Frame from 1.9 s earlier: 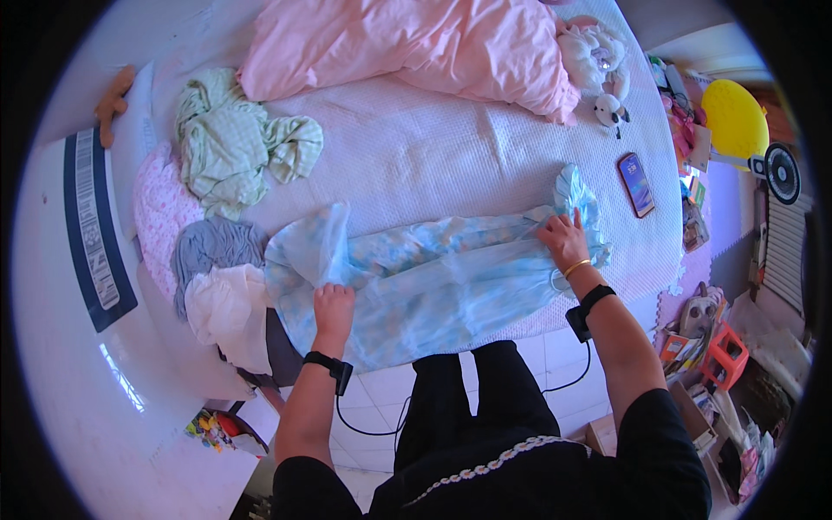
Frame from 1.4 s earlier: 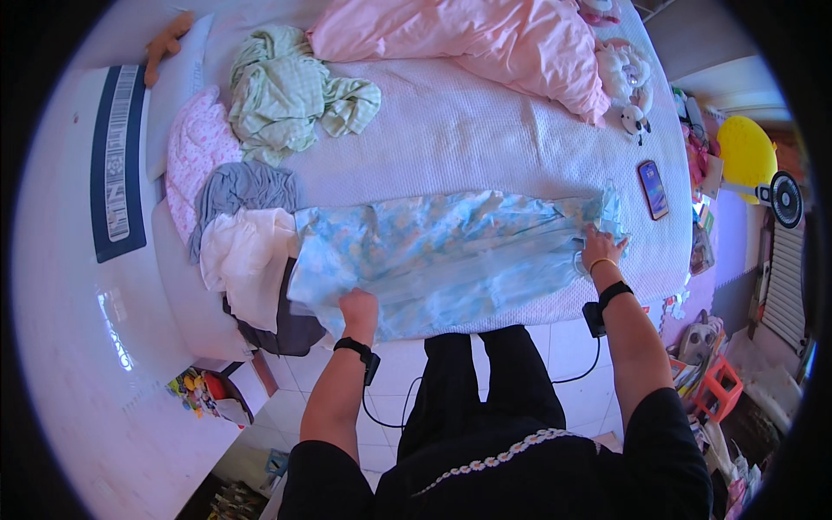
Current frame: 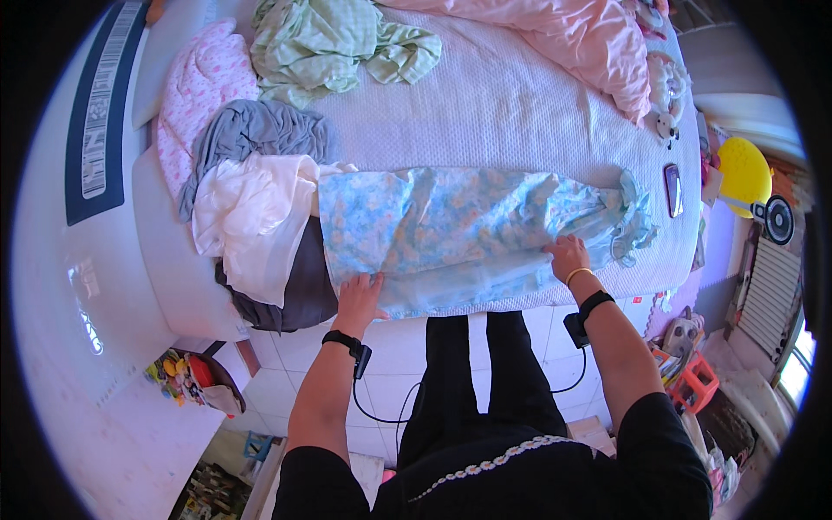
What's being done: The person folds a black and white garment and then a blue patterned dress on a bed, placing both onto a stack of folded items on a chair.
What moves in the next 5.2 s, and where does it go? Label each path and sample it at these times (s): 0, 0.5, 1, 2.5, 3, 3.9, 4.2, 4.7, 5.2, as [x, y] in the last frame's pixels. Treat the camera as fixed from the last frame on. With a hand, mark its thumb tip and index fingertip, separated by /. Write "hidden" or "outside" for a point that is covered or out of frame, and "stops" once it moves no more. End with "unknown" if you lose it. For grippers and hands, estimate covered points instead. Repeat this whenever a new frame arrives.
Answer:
blue patterned dress: [468, 237] [471, 237] [483, 231] [496, 227] [491, 231] [438, 238] [427, 241] stops
left hand: [375, 307]/[377, 285] [373, 253]/[372, 217] [386, 265]/[389, 236] [486, 286]/[504, 254] [476, 303]/[479, 273] [460, 286]/[440, 251] [402, 277]/[391, 256] [355, 268]/[339, 252] [406, 278]/[388, 244]
right hand: [553, 264]/[544, 259] [536, 255]/[528, 228] [594, 216]/[598, 199] [602, 232]/[628, 214] [628, 229]/[631, 225] [443, 298]/[445, 266] [445, 285]/[435, 259] [467, 285]/[453, 247] [462, 287]/[447, 240]

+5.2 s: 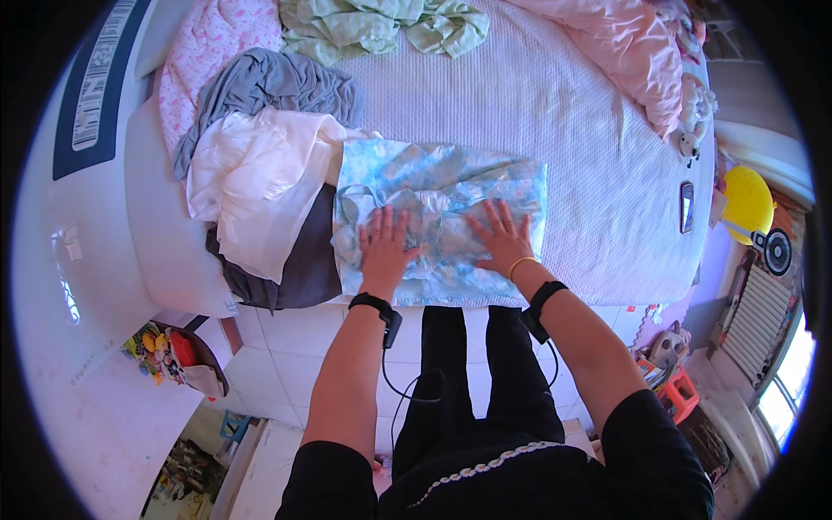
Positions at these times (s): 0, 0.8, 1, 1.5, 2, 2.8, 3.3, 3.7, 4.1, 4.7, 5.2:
blue patterned dress: [439, 221] [436, 222] [441, 222] [494, 227] [482, 229] [468, 230] [461, 230] [459, 227] [467, 228] [495, 240] [512, 239]
left hand: [416, 262]/[402, 223] [445, 269]/[440, 227] [449, 267]/[444, 225] [499, 276]/[496, 230] [487, 279]/[488, 251] [445, 271]/[437, 250] [411, 269]/[402, 261] [412, 273]/[388, 261] [439, 275]/[414, 259] [455, 275]/[425, 255] [466, 277]/[452, 255]
right hand: [473, 277]/[464, 227] [508, 271]/[514, 224] [521, 261]/[522, 219] [564, 283]/[572, 235] [531, 294]/[533, 236] [438, 289]/[420, 236] [461, 272]/[448, 218] [475, 269]/[491, 200] [491, 266]/[512, 221] [526, 258]/[553, 225] [548, 253]/[564, 213]

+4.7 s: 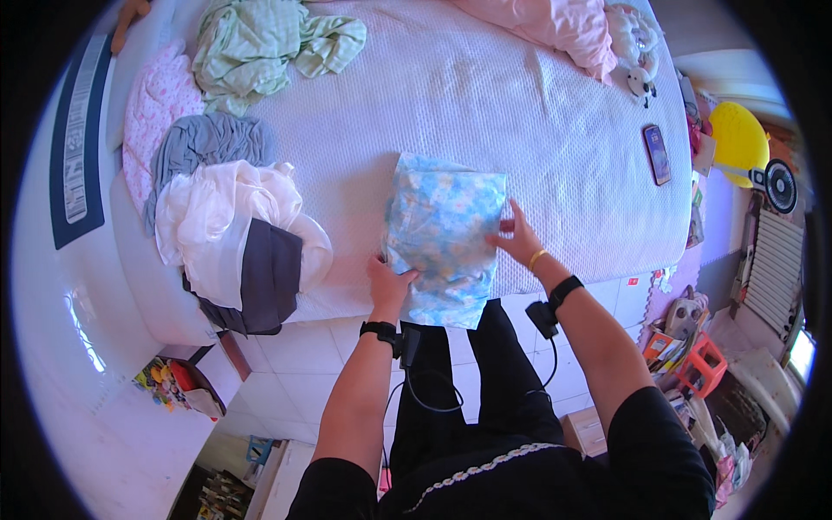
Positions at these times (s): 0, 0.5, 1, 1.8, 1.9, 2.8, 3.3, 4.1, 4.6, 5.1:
blue patterned dress: [443, 238] [459, 236] [578, 256] [608, 448] [601, 458] outside outside outside stops
left hand: [408, 281]/[376, 266] [411, 282]/[393, 262] [467, 243]/[464, 220] [598, 376]/[612, 373] [597, 391]/[611, 389] [590, 494]/[595, 499] [592, 517]/outside [579, 518]/outside [566, 518]/outside [562, 504]/[570, 509]
right hand: [479, 251]/[506, 211] [496, 241]/[507, 195] [572, 292]/[599, 258] [562, 449]/[574, 445] [556, 457]/[566, 454] outside outside outside [556, 516]/outside [552, 506]/[554, 512]

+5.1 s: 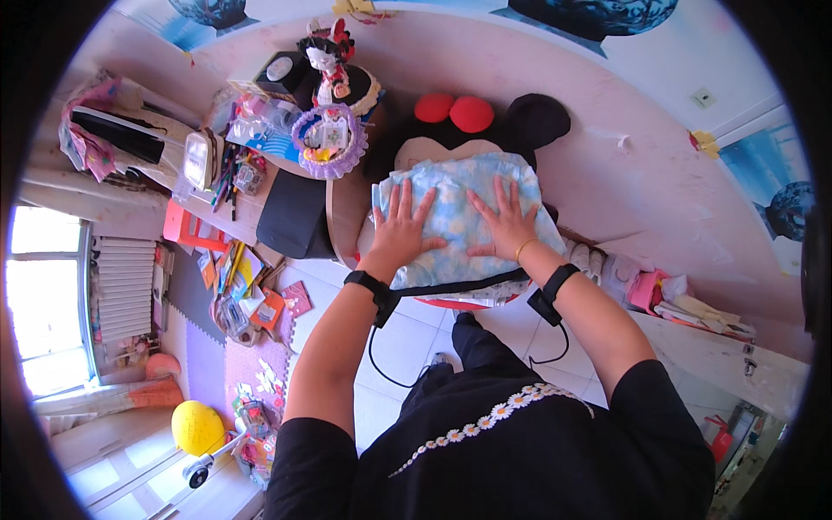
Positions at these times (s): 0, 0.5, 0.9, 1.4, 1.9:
left hand: [441, 255]/[428, 200] [422, 249]/[404, 198] [427, 300]/[413, 241] [393, 284]/[423, 254] [388, 295]/[403, 257]
right hand: [464, 269]/[464, 204] [488, 263]/[492, 199] [478, 262]/[465, 223] [465, 282]/[445, 245] [478, 263]/[457, 227]

